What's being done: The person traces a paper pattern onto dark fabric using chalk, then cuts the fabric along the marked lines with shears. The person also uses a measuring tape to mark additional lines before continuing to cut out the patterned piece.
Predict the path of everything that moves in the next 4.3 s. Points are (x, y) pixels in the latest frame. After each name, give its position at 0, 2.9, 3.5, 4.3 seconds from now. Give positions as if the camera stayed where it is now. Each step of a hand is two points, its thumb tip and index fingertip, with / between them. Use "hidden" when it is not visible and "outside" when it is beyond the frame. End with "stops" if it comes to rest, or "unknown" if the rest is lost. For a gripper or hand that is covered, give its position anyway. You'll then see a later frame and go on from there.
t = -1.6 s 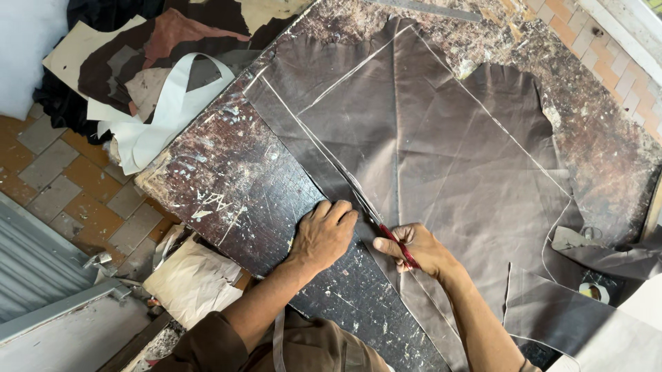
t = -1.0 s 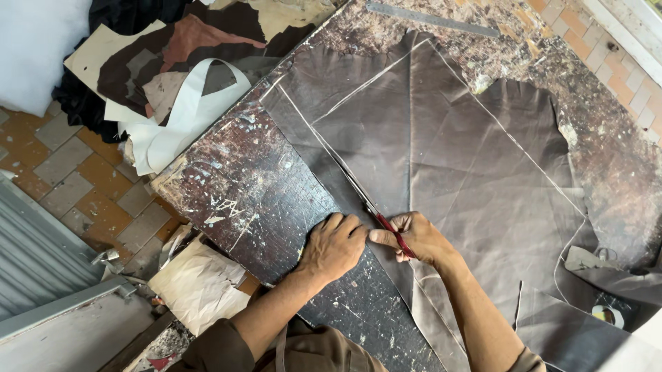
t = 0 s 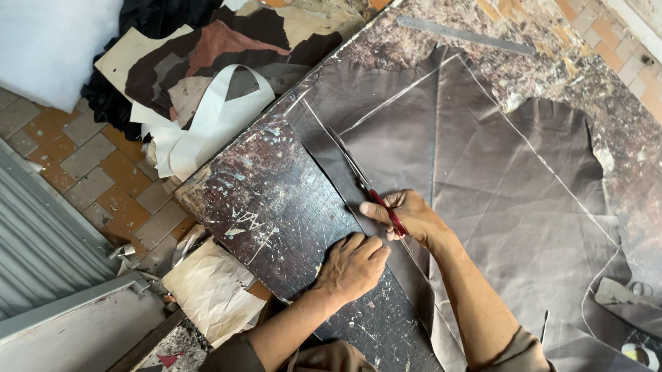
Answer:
red-handled shears: (371, 191) outside outside outside
large chalk-marked dark brown fabric: (486, 198) (441, 173) stops
left hand: (382, 260)/(383, 249) outside outside outside
right hand: (362, 210)/(384, 225) outside outside outside

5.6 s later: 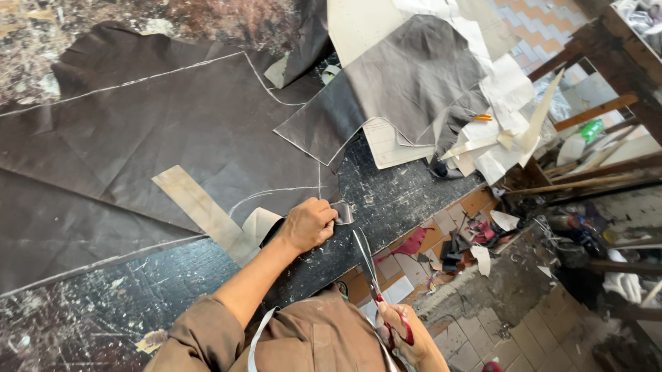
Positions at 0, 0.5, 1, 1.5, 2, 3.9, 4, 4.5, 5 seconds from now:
red-handled shears: (378, 295) (353, 262) (379, 200) (387, 179) (387, 179) hidden (375, 189) (335, 231) (315, 223)
large chalk-marked dark brown fabric: (129, 165) (129, 165) (129, 165) (129, 165) (129, 165) (154, 260) (155, 256) (141, 239) (136, 230)
long brown fabric strip with beige backing: (253, 232) (256, 234) (253, 242) (306, 226) hidden hidden (404, 76) stops
left hand: (334, 222)/(336, 217) (330, 221)/(332, 215) (310, 210)/(306, 194) (316, 228)/(314, 227) (188, 228)/(182, 225) outside (70, 369)/outside (205, 208)/(185, 199) (204, 210)/(186, 201)
right hand: (379, 302)/(381, 327) (344, 277)/(346, 290) (373, 230)/(381, 212) (349, 232)/(337, 208) (395, 130)/(398, 105) unknown

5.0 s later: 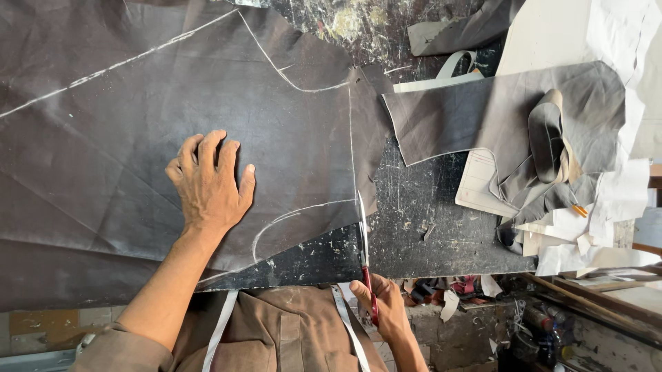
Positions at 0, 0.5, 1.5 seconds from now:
red-handled shears: (365, 263) (360, 244) (358, 195)
right hand: (352, 283)/(364, 298) (351, 262)/(358, 278) (345, 211)/(355, 232)

